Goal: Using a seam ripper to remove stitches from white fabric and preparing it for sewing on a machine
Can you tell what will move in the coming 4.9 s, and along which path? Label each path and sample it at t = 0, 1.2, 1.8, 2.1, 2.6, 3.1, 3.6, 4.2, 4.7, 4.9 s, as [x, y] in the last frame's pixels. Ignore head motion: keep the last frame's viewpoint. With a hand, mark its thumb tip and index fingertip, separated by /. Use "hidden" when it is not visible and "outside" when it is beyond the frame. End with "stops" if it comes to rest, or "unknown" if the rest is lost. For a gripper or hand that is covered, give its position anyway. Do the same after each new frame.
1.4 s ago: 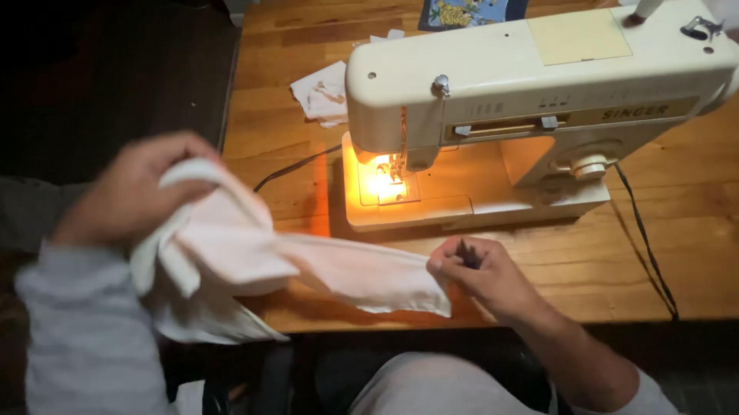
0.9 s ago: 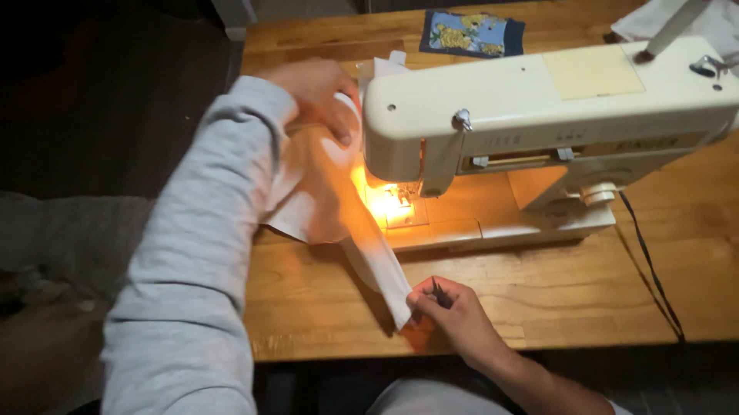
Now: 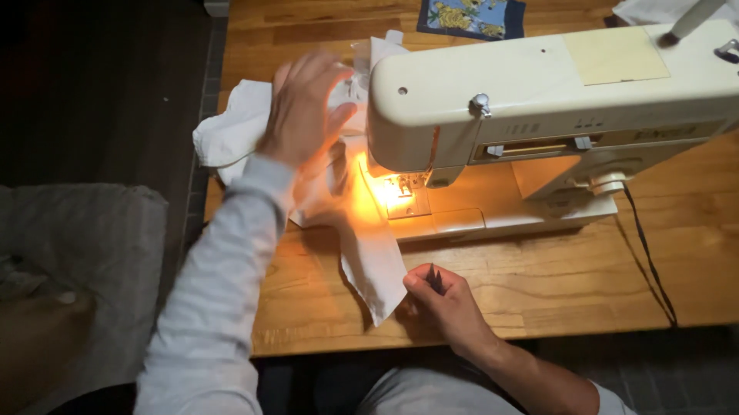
white fabric garment: [323, 190] [312, 160] [305, 147] stops
blue thread snips: [434, 280] [432, 298] stops
left hand: [351, 111]/[351, 75] [398, 182]/[393, 184] [363, 193]/[348, 197] [388, 193]/[382, 189] [390, 189]/[386, 193] [389, 190]/[368, 199] [381, 189]/[375, 210] [376, 197]/[374, 202] [398, 189]/[383, 177] [395, 180]/[380, 179]
right hand: [407, 278]/[409, 292] [404, 305]/[410, 309] [399, 305]/[406, 310] [400, 305]/[406, 309] [400, 305]/[405, 309] [403, 306]/[406, 308] [406, 307]/[407, 308] [406, 306]/[409, 307] stops

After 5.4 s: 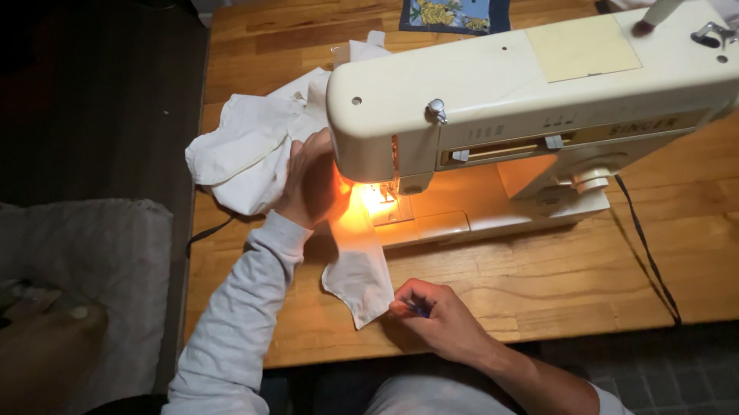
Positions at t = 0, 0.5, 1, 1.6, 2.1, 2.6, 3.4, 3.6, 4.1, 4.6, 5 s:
white fabric garment: [275, 159] [285, 166] [286, 163] [285, 161] [287, 162] [290, 163] [292, 153] stops
blue thread snips: [417, 308] [493, 274] [472, 208] [484, 214] [509, 271] [523, 255] stops
left hand: [341, 176]/[342, 165] [378, 227]/[363, 198] [386, 226]/[360, 190] [388, 223]/[368, 185] [386, 229]/[358, 187] [408, 233]/[378, 184] [422, 221]/[384, 169] [393, 231]/[370, 168] [396, 219]/[390, 157] [396, 222]/[393, 174] [408, 232]/[378, 179]
right hand: [393, 310]/[398, 315] [455, 231]/[470, 230] [440, 157]/[472, 159] [445, 169]/[480, 163] [492, 274]/[511, 263] [425, 263]/[405, 234] [400, 244]/[395, 225] [401, 246]/[397, 228] [404, 247]/[400, 226] [413, 240]/[400, 222] [399, 246]/[400, 226]

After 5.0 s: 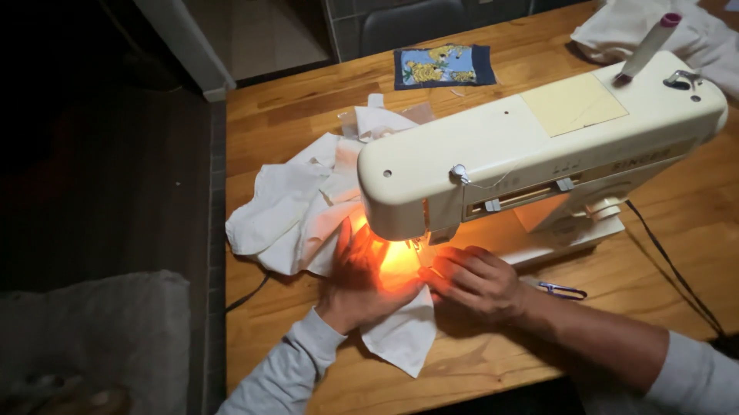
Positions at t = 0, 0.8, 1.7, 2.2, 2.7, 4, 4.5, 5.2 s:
left hand: [434, 280]/[398, 232] [431, 286]/[383, 228] [425, 292]/[390, 222] [434, 288]/[403, 212] [409, 275]/[393, 222] [398, 267]/[391, 210] stops
right hand: [429, 295]/[427, 276] [438, 217]/[445, 218] [435, 222]/[440, 217] [443, 307]/[417, 284] [434, 304]/[416, 293] [434, 295]/[414, 284] [428, 292]/[417, 280] [428, 285]/[414, 272]

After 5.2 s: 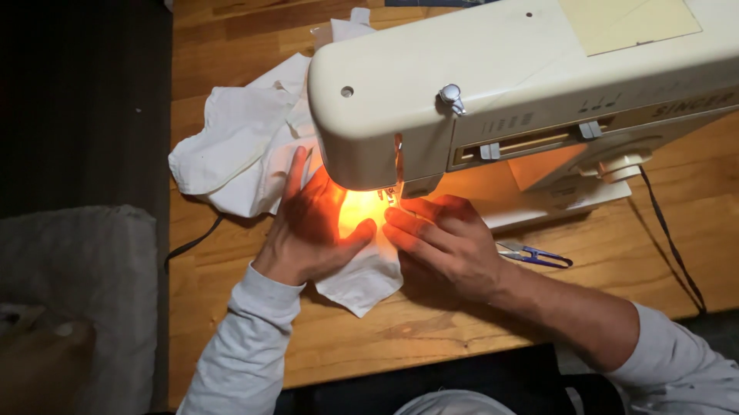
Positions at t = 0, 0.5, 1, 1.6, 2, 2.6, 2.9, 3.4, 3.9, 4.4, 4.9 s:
left hand: [371, 221]/[366, 157] [370, 219]/[362, 151] [366, 211]/[358, 143] [370, 218]/[367, 149] [368, 212]/[364, 141] [370, 207]/[360, 140] [398, 283]/[386, 247] [381, 272]/[389, 261] [346, 220]/[335, 198] [352, 206]/[361, 183] [353, 204]/[366, 166]
right hand: [401, 246]/[386, 229] [407, 263]/[390, 223] [406, 261]/[387, 220] [405, 264]/[385, 222] [398, 260]/[386, 222] [400, 251]/[387, 219] [408, 245]/[390, 215] [401, 253]/[398, 236] [408, 265]/[396, 249] [413, 266]/[393, 248] [414, 272]/[388, 243]

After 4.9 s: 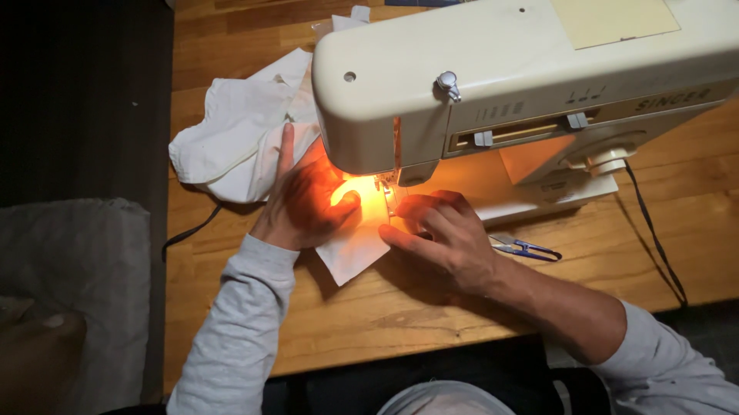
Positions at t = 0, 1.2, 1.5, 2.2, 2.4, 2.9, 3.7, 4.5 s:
left hand: [350, 196]/[363, 159] [349, 194]/[363, 161] [360, 203]/[363, 156] [370, 197]/[368, 132] [375, 196]/[370, 129] [364, 186]/[370, 125] [361, 175]/[366, 124] [296, 86]/[349, 73]
right hand: [409, 259]/[384, 232] [379, 251]/[381, 213] [380, 252]/[381, 210] [373, 250]/[383, 201] [373, 248]/[386, 203] [378, 247]/[403, 216] [382, 246]/[406, 219] [387, 245]/[404, 220]

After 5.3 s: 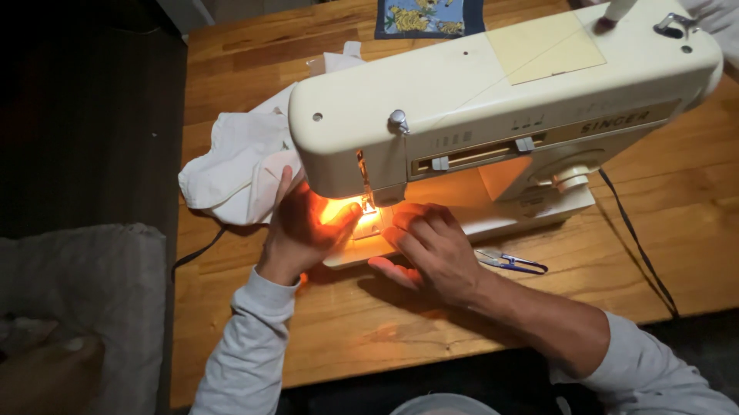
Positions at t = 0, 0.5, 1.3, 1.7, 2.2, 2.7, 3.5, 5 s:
white fabric garment: [254, 161] [250, 162] [243, 161] [245, 160] [245, 152] [244, 150] [245, 151] [249, 156]
left hand: [362, 211]/[347, 171] [361, 210]/[349, 159] [358, 203]/[346, 152] [361, 208]/[356, 148] stops
right hand: [376, 260]/[389, 237] [400, 212]/[407, 209] [417, 188]/[430, 190] [424, 194]/[439, 197] [424, 199]/[443, 207] [509, 231]/[501, 219] [578, 180]/[586, 146] [579, 175]/[589, 149]

